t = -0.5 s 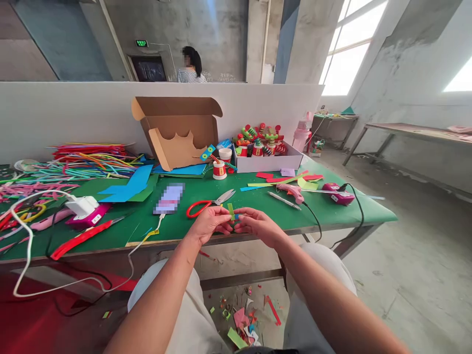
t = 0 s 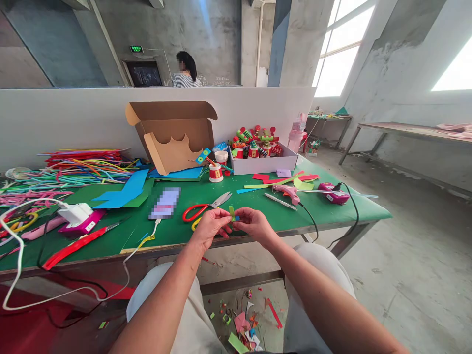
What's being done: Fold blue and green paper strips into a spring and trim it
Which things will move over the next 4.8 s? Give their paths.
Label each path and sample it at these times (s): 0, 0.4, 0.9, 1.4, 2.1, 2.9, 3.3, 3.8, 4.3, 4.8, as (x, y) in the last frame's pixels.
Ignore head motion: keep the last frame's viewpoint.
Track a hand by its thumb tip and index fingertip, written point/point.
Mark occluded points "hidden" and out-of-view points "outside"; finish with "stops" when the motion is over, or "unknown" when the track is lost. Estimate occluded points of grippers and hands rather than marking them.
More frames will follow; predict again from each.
left hand: (237, 217)/(230, 217) (236, 218)/(231, 216) (234, 217)/(231, 215) (234, 216)/(230, 219) (231, 213)/(227, 215) (233, 215)/(235, 218) (231, 213)/(229, 218) (233, 219)/(236, 221) (232, 223)/(242, 222) (234, 214)/(230, 211)
right hand: (231, 225)/(234, 217) (232, 222)/(234, 217) (231, 224)/(233, 219) (233, 228)/(232, 219) (233, 218)/(238, 214) (237, 215)/(240, 210) (236, 215)/(238, 212) (234, 223)/(236, 221) (239, 214)/(238, 217) (240, 211)/(240, 209)

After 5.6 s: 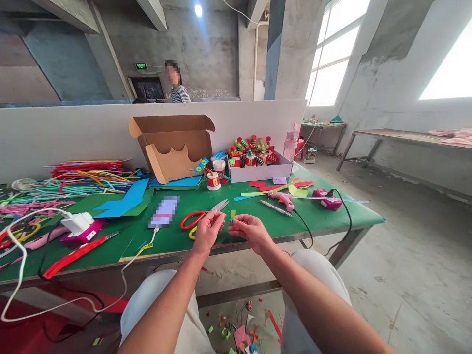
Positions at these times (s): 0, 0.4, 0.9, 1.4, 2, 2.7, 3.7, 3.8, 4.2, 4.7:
green and blue paper strip: (232, 216) (230, 217) (229, 216) (239, 211) (241, 208) (249, 198) (245, 205) (245, 205) (244, 208) (242, 208)
red and yellow scissors: (204, 216) (204, 216) (204, 216) (207, 216) (204, 216) (221, 229) stops
left hand: (226, 214)/(226, 219) (234, 219)/(231, 222) (233, 217)/(230, 222) (202, 220)/(205, 216) (192, 230)/(199, 214) (211, 239)/(215, 219) stops
right hand: (232, 219)/(234, 221) (229, 221)/(232, 222) (230, 222)/(230, 218) (242, 212)/(243, 213) (244, 209)/(246, 207) (254, 201)/(254, 201) (249, 207)/(249, 207) stops

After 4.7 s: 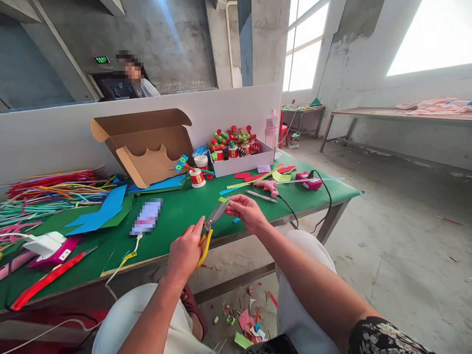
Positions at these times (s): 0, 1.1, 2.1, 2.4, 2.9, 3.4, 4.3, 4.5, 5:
green and blue paper strip: (224, 201) (225, 201) (223, 201) (223, 202) (224, 202) (227, 202) (229, 211) (230, 213) (220, 205)
red and yellow scissors: (206, 227) (207, 228) (207, 227) (207, 227) (207, 227) (197, 221) (185, 226) stops
left hand: (201, 237)/(204, 218) (201, 238)/(204, 218) (199, 238)/(205, 219) (199, 238)/(205, 219) (200, 237)/(204, 219) (194, 230)/(194, 214) (221, 220)/(231, 218) (222, 216)/(229, 215) (222, 210)/(221, 206)
right hand: (229, 201)/(230, 201) (228, 202)/(230, 201) (228, 203)/(230, 202) (227, 202)/(229, 202) (227, 203)/(230, 202) (227, 202)/(228, 199) (234, 197)/(216, 209) (235, 195)/(218, 208) (223, 209)/(223, 211)

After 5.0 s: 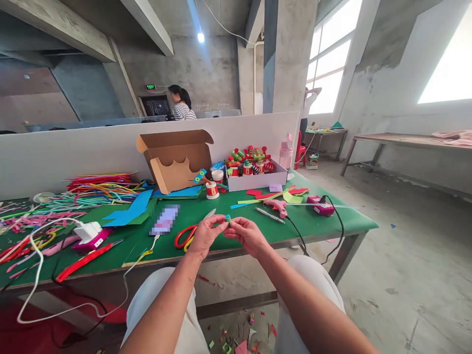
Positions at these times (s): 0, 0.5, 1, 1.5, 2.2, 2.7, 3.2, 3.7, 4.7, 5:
left hand: (229, 223)/(229, 220) (228, 220)/(228, 218) (230, 227)/(233, 225) (230, 225)/(231, 224) (228, 215)/(227, 213) (255, 191)/(257, 194) (288, 188)/(290, 190) unknown
right hand: (231, 222)/(231, 224) (226, 226)/(226, 226) (232, 222)/(231, 224) (231, 223)/(225, 228) (242, 227)/(241, 232) (240, 229)/(240, 235) (253, 223)/(251, 239) (282, 215)/(269, 232) (233, 222)/(232, 222) (242, 222)/(235, 225)

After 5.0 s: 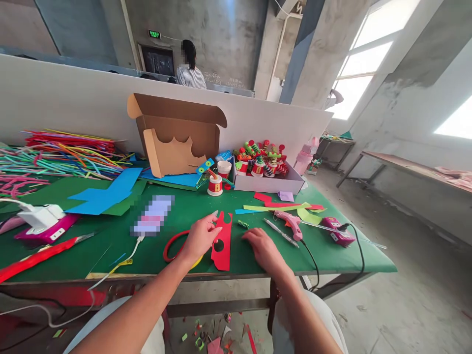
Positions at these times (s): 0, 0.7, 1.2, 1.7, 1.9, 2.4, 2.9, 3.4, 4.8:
red paper with round cutouts: (222, 242) (227, 250) (229, 247) (223, 249) (223, 250) (223, 250) (227, 246) (232, 248) (230, 264)
small red paper circle: hidden hidden hidden (227, 202) (222, 215) (206, 214) (223, 233) (223, 230) hidden
left hand: (224, 226)/(222, 225) (221, 230)/(226, 232) (219, 242)/(227, 249) (215, 233)/(222, 234) (223, 225)/(220, 214) (217, 215)/(214, 209) (223, 235)/(231, 232) (225, 235)/(229, 227) (272, 226)/(276, 234)
right hand: (250, 239)/(240, 239) (242, 202)/(239, 202) (229, 189)/(227, 189) (226, 201)/(228, 205) (225, 210)/(229, 216) (222, 234)/(226, 238) (231, 264)/(227, 268) (239, 237)/(233, 237) (228, 241)/(221, 234)

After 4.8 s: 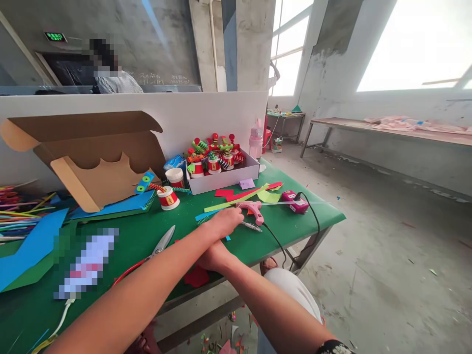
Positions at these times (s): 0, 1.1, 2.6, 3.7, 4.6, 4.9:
red paper with round cutouts: (196, 275) (189, 261) stops
clear white pen: (249, 225) (117, 233) (135, 248) (119, 249) (178, 238) (176, 211)
left hand: (234, 219)/(239, 225) (156, 224)/(162, 229) (168, 235)/(170, 246) (159, 230)/(167, 233) (182, 249)/(185, 244) (169, 269)/(190, 250)
right hand: (192, 251)/(183, 247) (189, 248)/(185, 252) (192, 247)/(183, 252) (191, 247)/(184, 252) (196, 228)/(193, 230) (184, 216)/(189, 224)

